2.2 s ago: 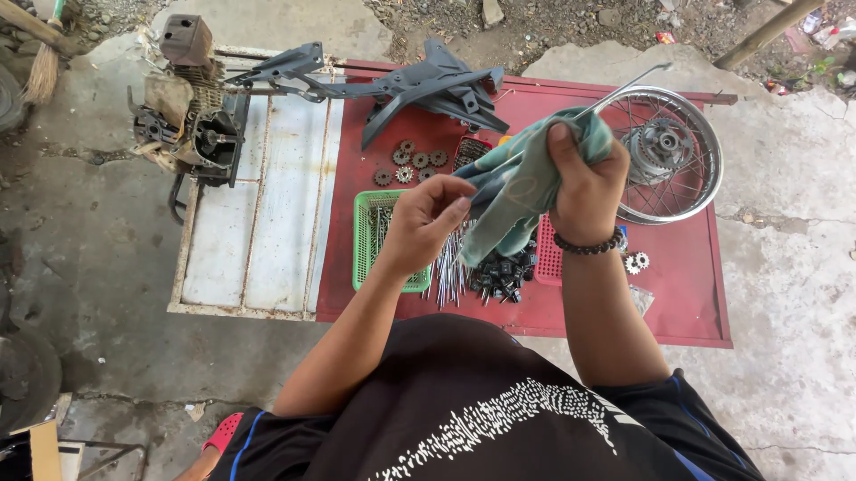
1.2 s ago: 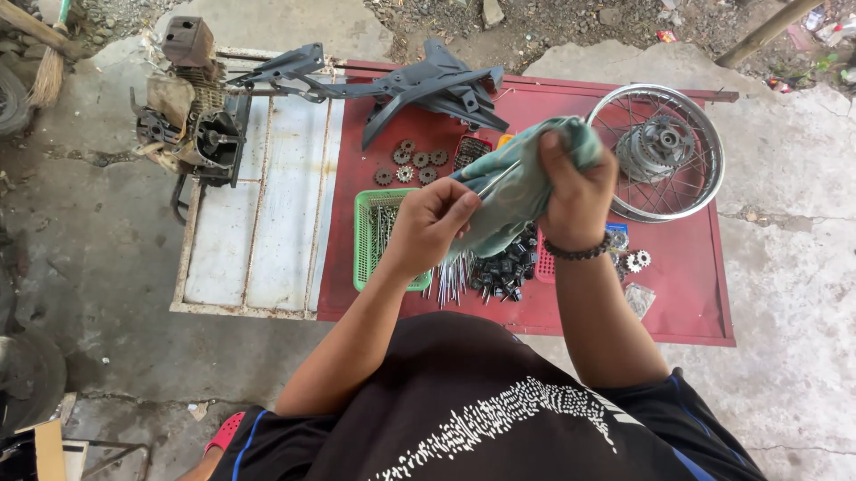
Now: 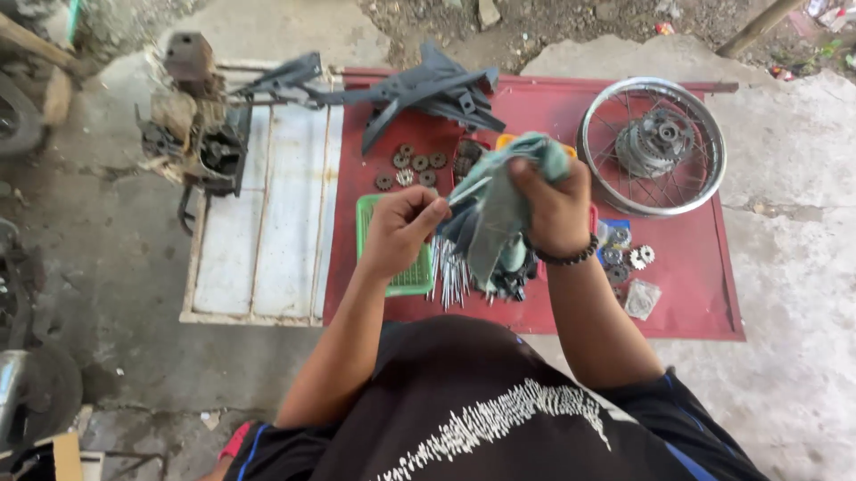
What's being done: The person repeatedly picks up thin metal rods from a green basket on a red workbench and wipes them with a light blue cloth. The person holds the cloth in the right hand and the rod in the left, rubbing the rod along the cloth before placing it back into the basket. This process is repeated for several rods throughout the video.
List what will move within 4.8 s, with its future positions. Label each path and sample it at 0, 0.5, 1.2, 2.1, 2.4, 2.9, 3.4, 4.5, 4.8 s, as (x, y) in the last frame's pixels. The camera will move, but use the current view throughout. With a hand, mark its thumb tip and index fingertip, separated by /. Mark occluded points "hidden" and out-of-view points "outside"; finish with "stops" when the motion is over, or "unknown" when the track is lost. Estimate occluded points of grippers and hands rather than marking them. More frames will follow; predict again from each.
light blue cloth: (498, 204) (502, 203) (488, 200) (499, 184) (515, 184) (518, 178) (499, 189) (489, 178) (512, 171)
thin metal spoke: (484, 182) (490, 183) (492, 168) (489, 167) (500, 164) (497, 166) (497, 155) (506, 132) (493, 157)
left hand: (444, 202)/(443, 224) (443, 206)/(441, 228) (452, 216)/(453, 226) (458, 196)/(461, 204) (460, 197)/(464, 193) (450, 192)/(463, 199) (453, 190)/(465, 192) (459, 187)/(463, 181) (449, 189)/(456, 185)
right hand: (507, 161)/(514, 169) (533, 153)/(533, 164) (481, 184)/(491, 192) (513, 146)/(518, 151) (554, 117)/(552, 134) (569, 116)/(565, 134) (529, 127)/(524, 151) (473, 161)/(481, 169) (558, 104)/(551, 123)

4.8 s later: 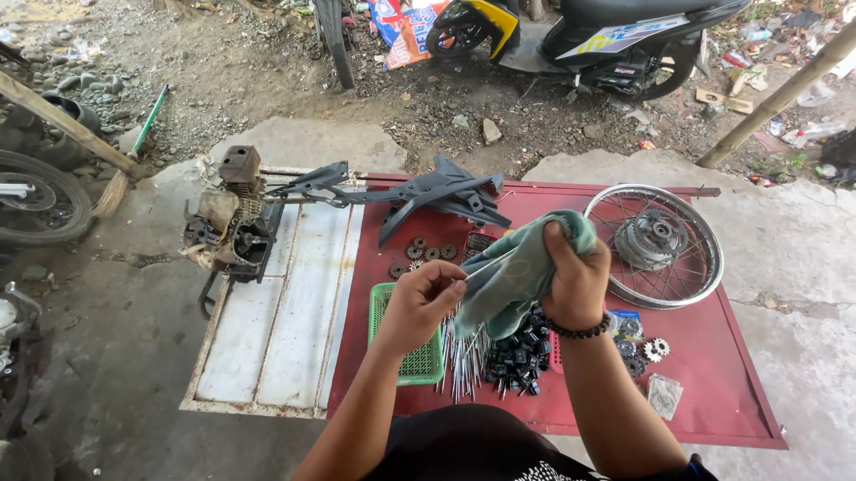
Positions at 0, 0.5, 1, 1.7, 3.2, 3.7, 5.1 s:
light blue cloth: (516, 273) (510, 273) (505, 272) (498, 283) (488, 302) (525, 279) (498, 273)
thin metal spoke: (500, 261) (510, 254) (510, 242) (518, 236) (526, 234) (511, 257) (519, 227)
left hand: (462, 287)/(468, 284) (462, 278)/(475, 288) (472, 284)/(471, 278) (462, 267)/(469, 296) (476, 270)/(471, 294) (459, 276)/(461, 291) (476, 264)/(473, 272)
right hand: (551, 221)/(547, 236) (529, 235)/(529, 247) (505, 242)/(512, 255) (487, 256)/(498, 262) (498, 255)/(501, 268) (576, 222)/(568, 241) (485, 245)/(494, 252)

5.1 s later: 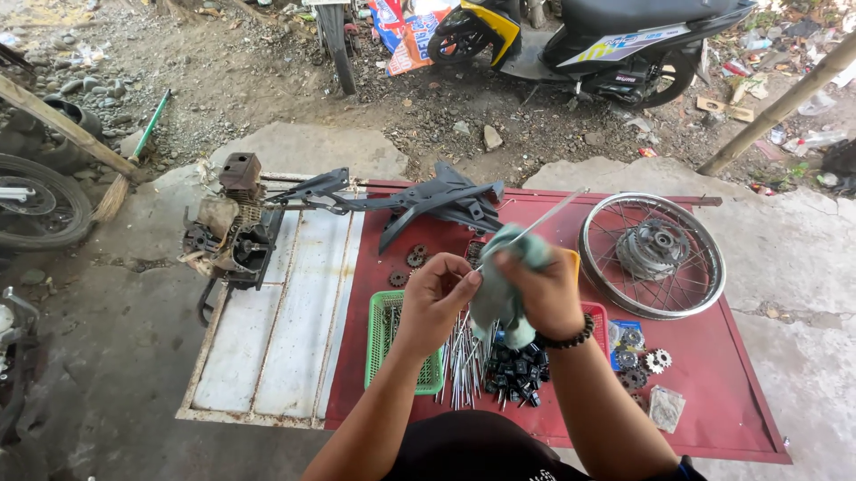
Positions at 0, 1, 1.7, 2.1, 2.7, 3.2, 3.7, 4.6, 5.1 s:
light blue cloth: (500, 283) (503, 287) (508, 292) (506, 305) (517, 288) (529, 270) (511, 290) (503, 358) (521, 292)
thin metal spoke: (522, 237) (518, 248) (506, 256) (525, 251) (510, 257) (507, 271) (527, 249) (458, 271) (508, 265)
left hand: (477, 273)/(474, 281) (467, 271)/(453, 271) (455, 276)/(449, 304) (463, 278)/(462, 302) (464, 293)/(448, 295) (481, 302)/(480, 314) (488, 301)/(485, 328) (466, 269)/(473, 275) (473, 283)/(474, 277)
right hand: (487, 254)/(496, 262) (497, 254)/(503, 259) (549, 236)/(548, 246) (500, 262)/(508, 267) (568, 223)/(560, 236) (562, 226)/(554, 243) (535, 248)/(530, 266) (491, 330)/(505, 344) (575, 228)/(567, 252)

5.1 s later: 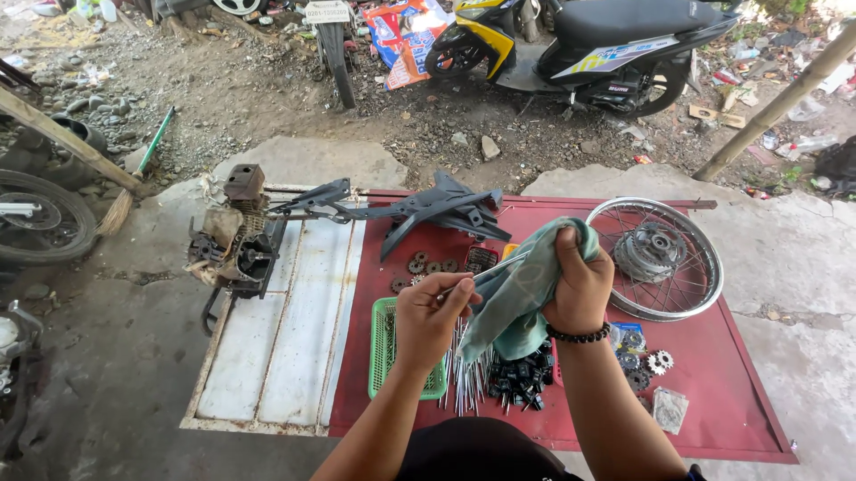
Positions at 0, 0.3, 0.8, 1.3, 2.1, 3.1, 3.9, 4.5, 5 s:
light blue cloth: (519, 291) (516, 299) (503, 311) (505, 297) (510, 304) (461, 350) (476, 334) (482, 335) (485, 307)
thin metal spoke: (506, 265) (507, 271) (511, 259) (521, 248) (493, 278) (401, 347) hidden hidden hidden
left hand: (471, 282)/(473, 277) (474, 280)/(489, 302) (484, 283)/(496, 301) (487, 292)/(491, 289) (478, 297)/(496, 289) (404, 363)/(404, 363) (471, 339)/(467, 337) (470, 341)/(467, 341) (486, 285)/(487, 279)
right hand: (570, 228)/(563, 252) (555, 233)/(550, 253) (515, 253)/(517, 271) (497, 250)/(506, 278) (501, 262)/(512, 277) (478, 314)/(472, 325) (490, 318)/(487, 331) (494, 319)/(491, 329) (498, 276)/(496, 292)

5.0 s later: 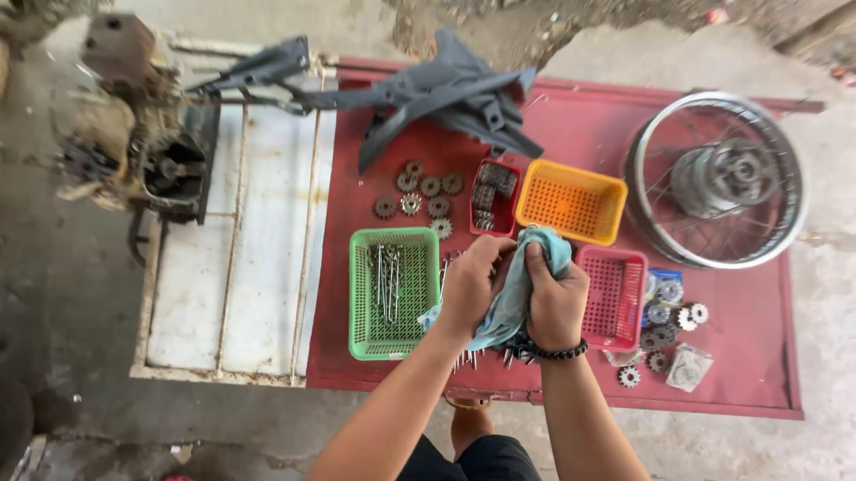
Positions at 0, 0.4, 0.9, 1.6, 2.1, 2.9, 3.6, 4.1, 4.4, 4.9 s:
light blue cloth: (511, 289) (596, 285) (586, 315) (578, 347) (563, 360) (569, 356) (598, 367) (634, 361) (594, 344) (604, 367)
thin metal spoke: hidden (574, 283) (541, 283) (539, 307) (556, 305) (558, 289) (543, 330) (588, 280) (629, 276) (611, 277)
left hand: (515, 255)/(517, 247) (551, 296)/(564, 289) (466, 318)/(472, 319) (458, 336)/(463, 358) (483, 354)/(482, 355) (474, 339)/(475, 340) (441, 362)/(462, 397) (471, 326)/(470, 322) (493, 327)/(500, 341) (499, 330)/(482, 330)
right hand: (535, 241)/(529, 266) (677, 201)/(657, 237) (651, 264)/(641, 255) (686, 292)/(661, 288) (636, 296)/(613, 292) (617, 302)/(597, 311) (752, 288)/(715, 283) (847, 243)/(767, 281) (683, 258)/(654, 284) (758, 243)/(704, 279)

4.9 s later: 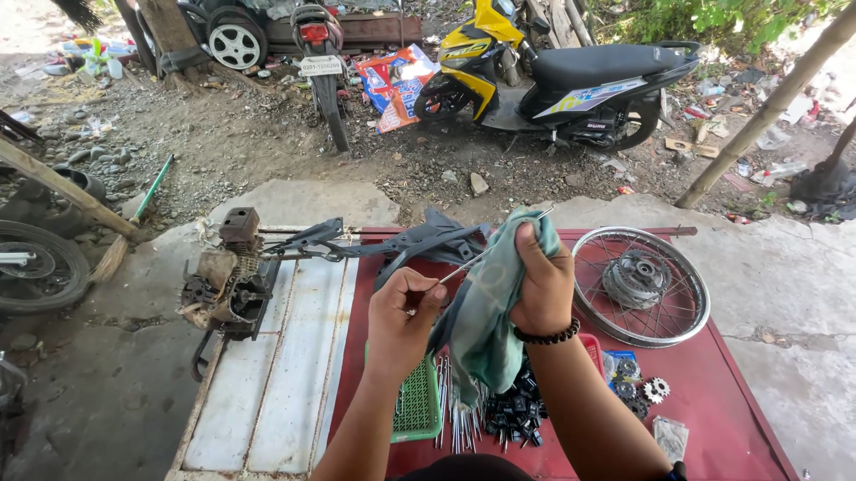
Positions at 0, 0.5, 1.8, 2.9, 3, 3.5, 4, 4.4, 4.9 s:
light blue cloth: (492, 297) (492, 290) (489, 294) (499, 296) (509, 288) (508, 293) (507, 299) (497, 304) (492, 310)
thin metal spoke: (487, 253) (494, 247) (479, 255) (506, 245) (489, 255) (514, 255) (494, 269) (500, 261) (497, 257)
left hand: (440, 285)/(433, 290) (443, 283)/(449, 312) (439, 270)/(451, 286) (441, 274)/(458, 299) (435, 276)/(451, 299) (456, 290)/(461, 304) (455, 303)/(451, 306) (444, 300)/(443, 333) (462, 308)/(446, 314)
right hand: (528, 221)/(517, 240) (508, 234)/(509, 242) (493, 245)/(503, 252) (525, 231)/(529, 236) (554, 219)/(552, 229) (550, 228)/(544, 244) (550, 226)/(544, 236) (533, 232)/(529, 240) (515, 243)/(515, 249)

